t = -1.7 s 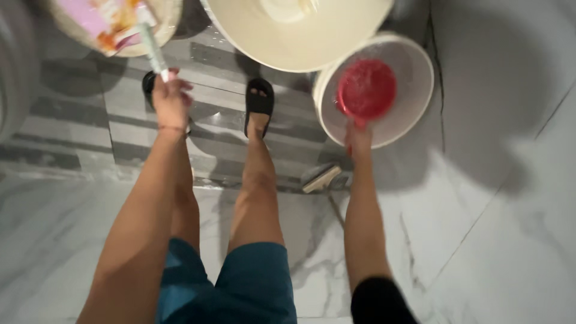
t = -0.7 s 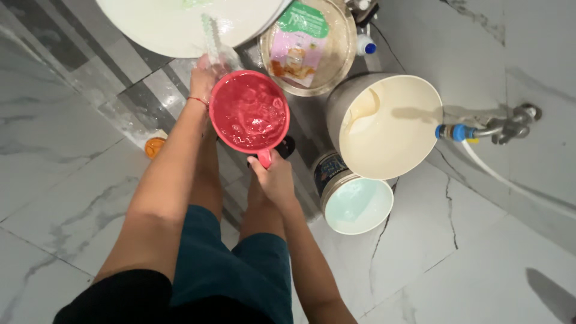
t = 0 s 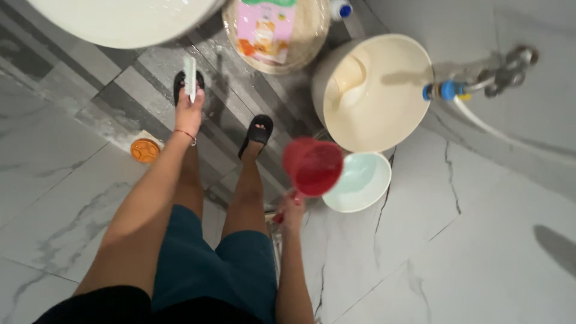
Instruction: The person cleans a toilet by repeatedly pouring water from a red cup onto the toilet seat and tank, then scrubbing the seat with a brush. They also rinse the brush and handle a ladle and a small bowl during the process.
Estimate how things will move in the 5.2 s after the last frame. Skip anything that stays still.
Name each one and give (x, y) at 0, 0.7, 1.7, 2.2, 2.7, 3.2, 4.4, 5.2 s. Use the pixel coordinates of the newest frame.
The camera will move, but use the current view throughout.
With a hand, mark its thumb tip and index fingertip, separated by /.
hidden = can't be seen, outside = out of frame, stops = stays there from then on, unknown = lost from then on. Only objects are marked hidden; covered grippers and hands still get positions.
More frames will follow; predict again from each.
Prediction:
red plastic dipper cup: (313, 167) (344, 170) (335, 176) stops
white scrub brush: (190, 79) (241, 105) (158, 30) outside outside outside hidden hidden
left hand: (201, 92)/(198, 92) (245, 106)/(245, 99) (131, 40)/outside (131, 44)/(88, 7) (125, 48)/(89, 15) (121, 46)/(90, 15) (105, 26)/(88, 6) (108, 29)/(90, 8)
right hand: (285, 194)/(288, 197) (332, 167)/(335, 169) (188, 45)/(190, 32) (232, 19)/(238, 15) outside outside outside (211, 6)/outside

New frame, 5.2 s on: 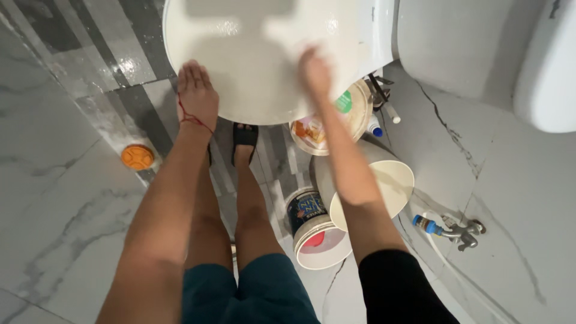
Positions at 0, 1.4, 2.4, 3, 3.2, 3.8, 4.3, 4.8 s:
white scrub brush: hidden hidden outside (210, 114) (262, 131) (261, 113) (311, 110) hidden
left hand: (206, 89)/(199, 66) (237, 117)/(237, 91) (237, 100)/(264, 76) (189, 103)/(189, 94) (222, 100)/(238, 58) (212, 96)/(231, 62) (210, 100)/(217, 68) (254, 110)/(282, 66)
right hand: (291, 95)/(292, 80) (247, 37)/(254, 24) outside (231, 127)/(235, 119) (274, 141)/(282, 139) (270, 134)/(276, 133) (311, 115)/(313, 115) (324, 100)/(328, 92)

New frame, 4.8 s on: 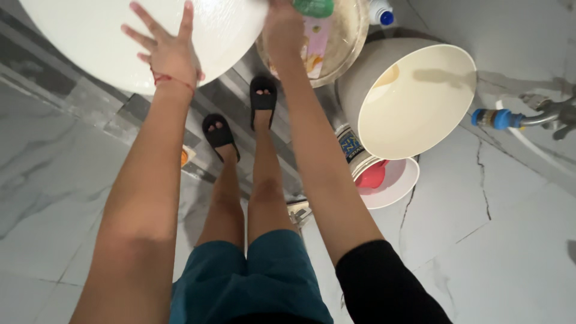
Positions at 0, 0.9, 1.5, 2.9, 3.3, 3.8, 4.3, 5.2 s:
white scrub brush: hidden hidden outside outside outside outside outside (316, 154)
left hand: (191, 72)/(187, 2) (221, 23)/outside outside outside outside outside outside (329, 143)/(325, 150)
right hand: (274, 16)/(277, 2) outside outside outside outside outside (288, 11)/outside (369, 174)/(366, 172)

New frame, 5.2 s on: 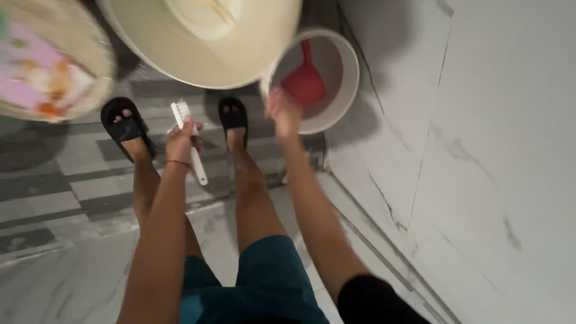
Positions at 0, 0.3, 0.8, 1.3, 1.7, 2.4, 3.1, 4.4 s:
red plastic dipper cup: (304, 85) (302, 90) (309, 95) (270, 136) (234, 167) (150, 205) outside outside
white scrub brush: (189, 141) (206, 139) (208, 138) (226, 156) (212, 181) (186, 198) (23, 206) hidden
left hand: (188, 120)/(199, 127) (190, 119)/(211, 125) (199, 114)/(220, 120) (218, 125)/(209, 112) (177, 121)/(195, 125) (133, 150)/(138, 143) outside outside
right hand: (274, 101)/(271, 101) (292, 60)/(290, 59) (298, 121)/(303, 132) (279, 177)/(288, 166) (248, 211)/(261, 196) (181, 248)/(191, 239) outside outside

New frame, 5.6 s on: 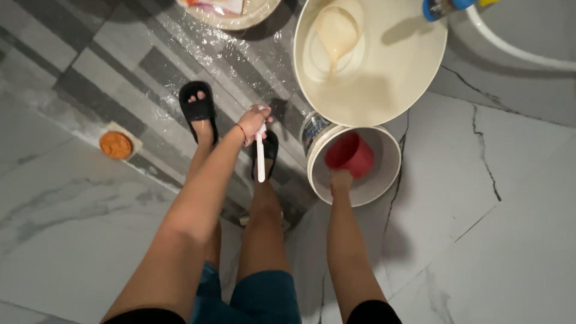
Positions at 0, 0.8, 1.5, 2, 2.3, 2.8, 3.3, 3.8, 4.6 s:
red plastic dipper cup: (349, 155) (305, 44) hidden hidden hidden outside outside outside (275, 61)
white scrub brush: (261, 146) (198, 123) outside outside outside outside (63, 22) (74, 39) (89, 62)
left hand: (268, 107)/(268, 109) (203, 50)/(218, 61) outside outside outside outside outside outside outside/(9, 2)
right hand: (331, 162)/(331, 168) (226, 113)/(239, 98) outside unknown

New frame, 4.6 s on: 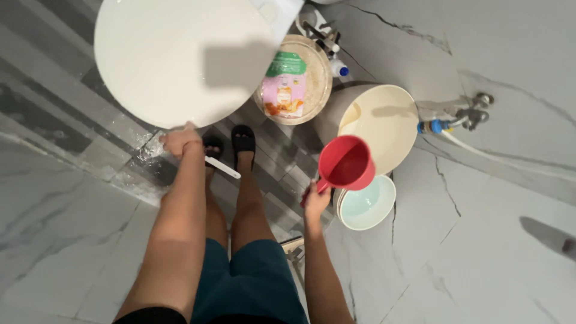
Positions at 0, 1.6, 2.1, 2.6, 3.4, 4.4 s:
red plastic dipper cup: (347, 163) (361, 198) (364, 223) (266, 209) (184, 142) outside
white toilet lid: (184, 56) (198, 75) (243, 27) outside stops
left hand: (190, 121)/(168, 134) (287, 85)/(282, 81) (286, 176)/(290, 162) (226, 183)/(228, 165) (97, 117)/(94, 81) outside
right hand: (314, 180)/(318, 181) (352, 198)/(350, 201) (357, 246)/(356, 248) (281, 246)/(282, 249) (208, 189)/(207, 185) (74, 25)/(69, 33)

